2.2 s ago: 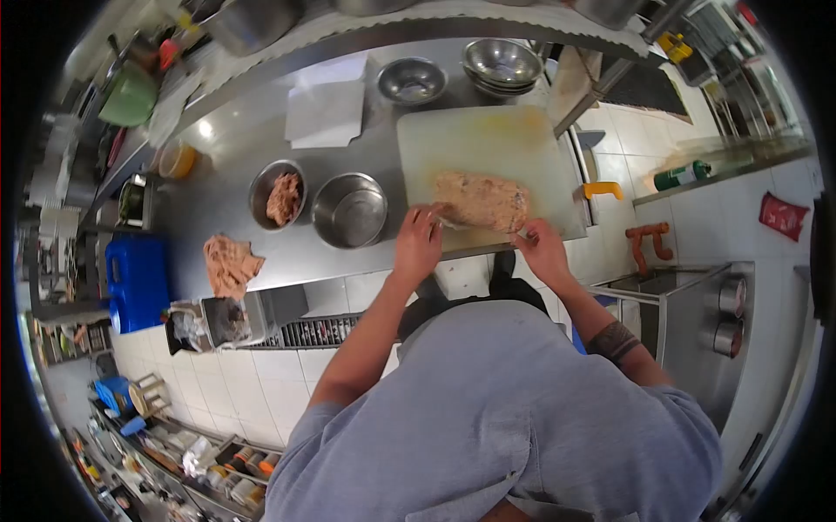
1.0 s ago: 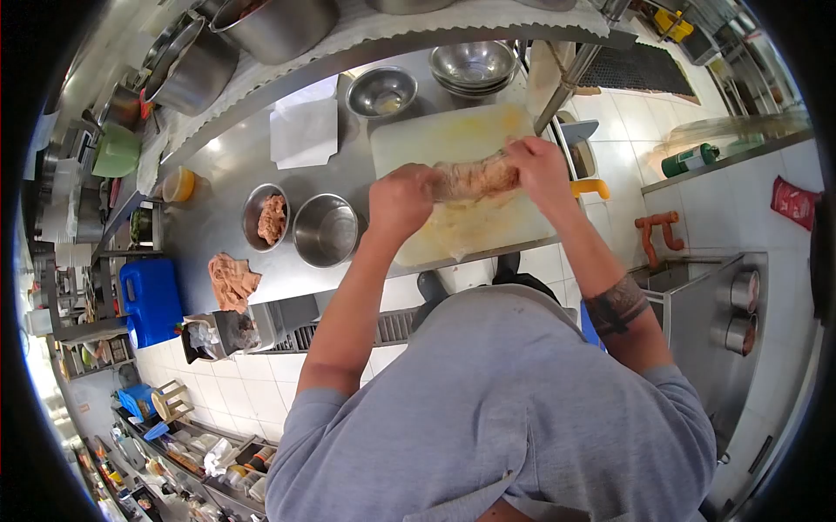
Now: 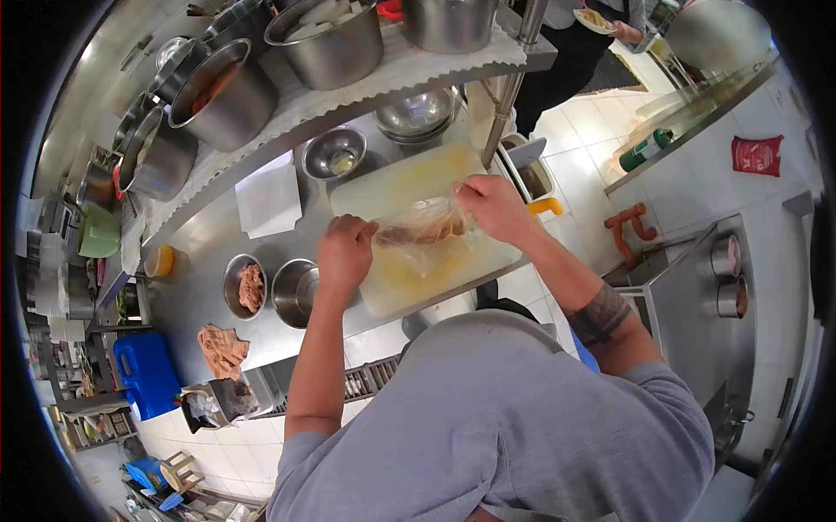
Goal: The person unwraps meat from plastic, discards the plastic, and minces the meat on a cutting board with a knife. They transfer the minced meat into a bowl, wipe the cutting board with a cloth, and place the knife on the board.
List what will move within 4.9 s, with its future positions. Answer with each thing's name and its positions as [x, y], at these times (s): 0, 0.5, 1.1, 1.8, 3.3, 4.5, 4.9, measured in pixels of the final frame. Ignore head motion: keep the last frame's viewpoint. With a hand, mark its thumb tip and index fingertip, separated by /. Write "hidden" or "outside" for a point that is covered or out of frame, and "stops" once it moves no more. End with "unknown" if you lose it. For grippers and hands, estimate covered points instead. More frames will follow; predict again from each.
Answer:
clear plastic wrap: [421, 230] [421, 232] [409, 224] [393, 239] [560, 195] [529, 181] [529, 181]
raw pink meat: [423, 230] [417, 250] [411, 256] [424, 267] [462, 221] [441, 239] [456, 224]
yellow-handled knife: [533, 207] [533, 207] [533, 207] [533, 207] hidden [537, 203] [584, 202]
left hand: [370, 224]/[367, 229] [355, 240]/[345, 250] [353, 212]/[347, 223] [319, 181]/[325, 189] [536, 211]/[529, 191] [439, 272]/[442, 231] [456, 248]/[428, 208]
right hand: [454, 185]/[471, 202] [417, 184]/[441, 207] [421, 159]/[444, 183] [400, 205]/[415, 222] [586, 198]/[589, 186] [531, 196]/[530, 205] [592, 220]/[584, 215]

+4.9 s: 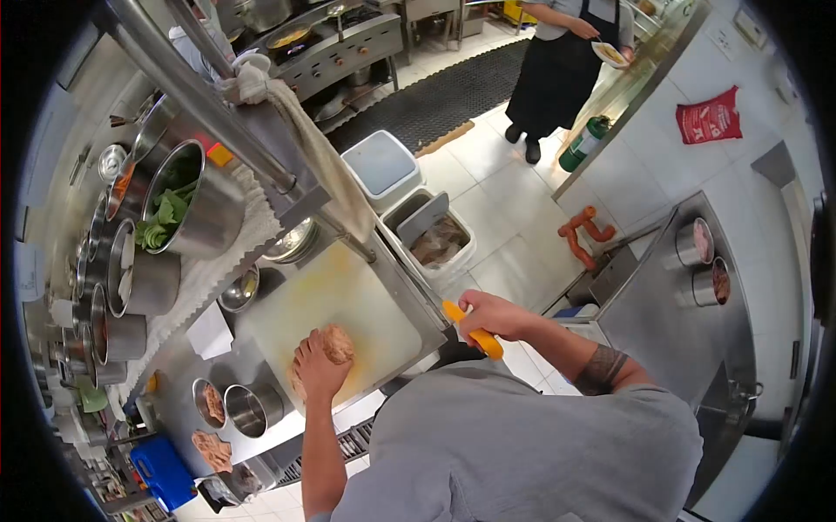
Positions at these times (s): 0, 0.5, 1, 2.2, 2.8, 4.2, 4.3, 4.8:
raw pink meat: [329, 352] [319, 366] [308, 385] [311, 375] [312, 374] [305, 385] [309, 383] [311, 380]
yellow-handled knife: [447, 308] [407, 338] [385, 376] [351, 394] [369, 382] [352, 404] [341, 390] [347, 386]
left hand: [350, 359]/[316, 328] [329, 383]/[303, 365] [337, 381]/[306, 350] [343, 363]/[319, 336] [342, 363]/[322, 337] [334, 370]/[316, 345] stops
right hand: [462, 324]/[459, 313] [432, 357]/[438, 345] [411, 389]/[419, 385] [387, 405]/[392, 396] [400, 397]/[404, 388] [385, 409]/[393, 404] [372, 396]/[375, 387] [376, 394]/[380, 387]

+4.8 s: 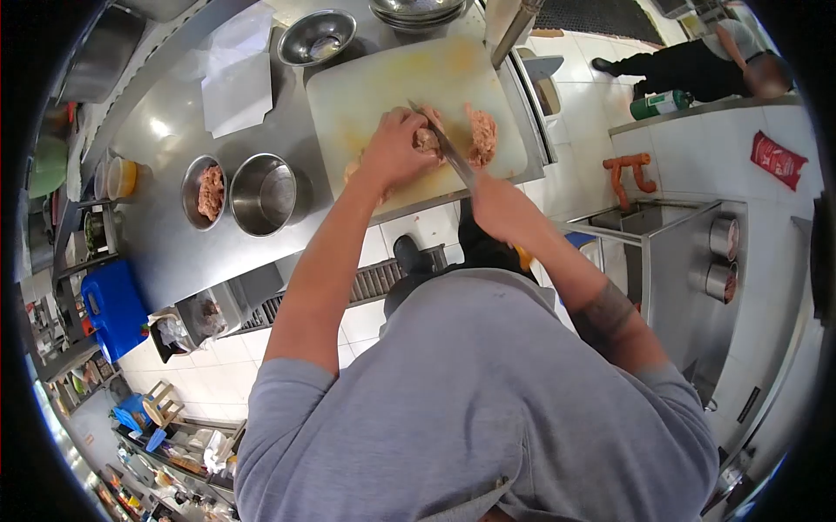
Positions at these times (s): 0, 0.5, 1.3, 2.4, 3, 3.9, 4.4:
yellow-handled knife: [461, 167] [460, 176] [470, 184] [460, 176] [459, 182] [413, 147] [404, 140]
left hand: [432, 152]/[422, 119] [428, 150]/[422, 119] [419, 150]/[410, 119] [422, 149]/[412, 123] [419, 151]/[410, 123] [409, 162]/[393, 128] [412, 159]/[391, 125]
right hand: [479, 195]/[482, 191] [476, 204]/[479, 199] [491, 206]/[497, 204] [479, 198]/[480, 191] [478, 201]/[480, 197] [439, 173]/[441, 166] [434, 171]/[435, 161]

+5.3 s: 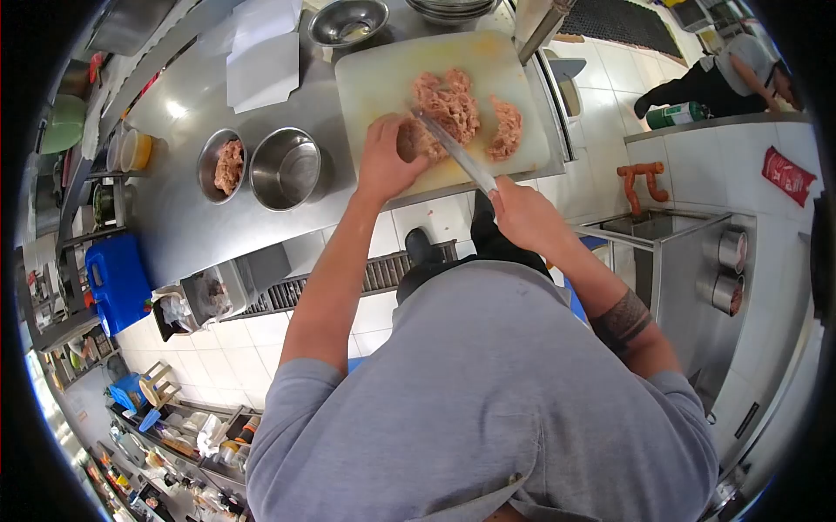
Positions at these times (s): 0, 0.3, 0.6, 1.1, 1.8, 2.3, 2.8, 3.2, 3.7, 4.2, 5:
yellow-handled knife: [473, 170] [457, 161] [440, 145] [454, 160] [448, 145] [440, 146] [474, 175] [455, 173] [457, 177] [467, 183] [482, 175]
left hand: [420, 152]/[401, 117] [424, 149]/[407, 115] [422, 147]/[405, 115] [421, 146]/[405, 114] [409, 122]/[395, 104] [410, 120]/[405, 113] [402, 144]/[390, 126] [412, 146]/[403, 123] [415, 146]/[403, 125] [411, 143]/[401, 123] [445, 169]/[438, 155]
right hand: [495, 192]/[505, 192] [481, 188]/[483, 180] [465, 173]/[466, 166] [479, 189]/[483, 183] [472, 164]/[473, 162] [463, 172]/[463, 164] [497, 201]/[509, 203] [478, 199]/[483, 198] [477, 198]/[475, 189] [488, 203]/[493, 200] [504, 199]/[515, 199]

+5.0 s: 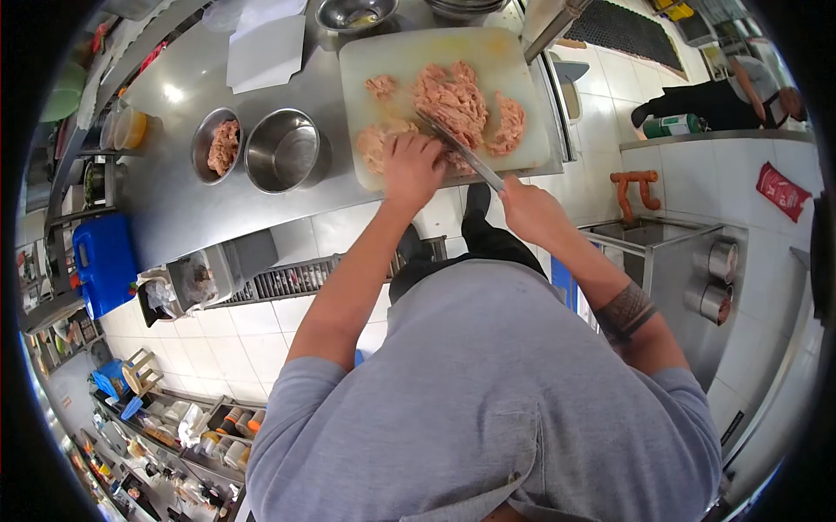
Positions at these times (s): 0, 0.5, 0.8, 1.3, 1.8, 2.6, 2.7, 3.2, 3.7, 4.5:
yellow-handled knife: [482, 168] [470, 157] [482, 175] [458, 149] [503, 149] [444, 162] [426, 148] [434, 159] [469, 179] [441, 169]
left hand: [445, 160]/[439, 145] [454, 160]/[446, 143] [451, 161]/[445, 146] [441, 157]/[439, 147] [417, 113]/[413, 99] [399, 142]/[389, 120] [402, 143]/[390, 120] [403, 145]/[394, 123] [402, 147]/[391, 125] [390, 142]/[380, 127]
right hand: [504, 193]/[515, 194] [487, 176]/[495, 170] [510, 205]/[513, 196] [483, 179]/[483, 169] [514, 186]/[523, 184] [473, 187]/[472, 177] [451, 170]/[448, 157] [459, 189]/[458, 176] [495, 203]/[502, 197] [471, 199]/[474, 189]

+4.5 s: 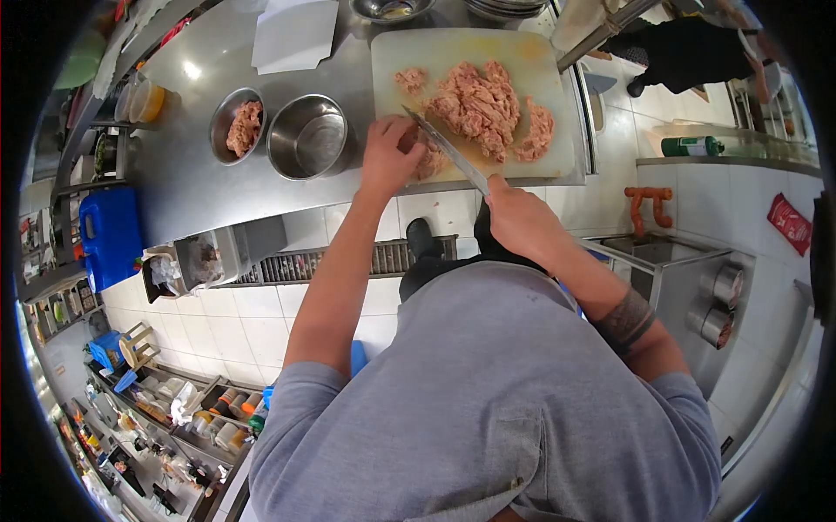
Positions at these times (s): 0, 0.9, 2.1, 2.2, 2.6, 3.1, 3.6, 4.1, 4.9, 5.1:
yellow-handled knife: [470, 171] [448, 149] [483, 178] [484, 178] [462, 153] [501, 170] [493, 176] [487, 179] [518, 167] [492, 174]
left hand: [419, 139]/[410, 122] [420, 136]/[413, 120] [440, 147]/[434, 130] [440, 148]/[435, 131] [439, 145]/[437, 133] [439, 141]/[436, 127] [450, 149]/[440, 135] [447, 149]/[448, 132] [446, 97]/[443, 85] [420, 104]/[410, 87]
right hand: [497, 204]/[501, 195] [477, 181]/[477, 170] [504, 203]/[508, 190] [507, 206]/[509, 191] [489, 179]/[489, 173] [520, 199]/[528, 197] [511, 205]/[520, 203] [510, 213]/[511, 203] [532, 204]/[539, 203] [515, 209]/[523, 206]

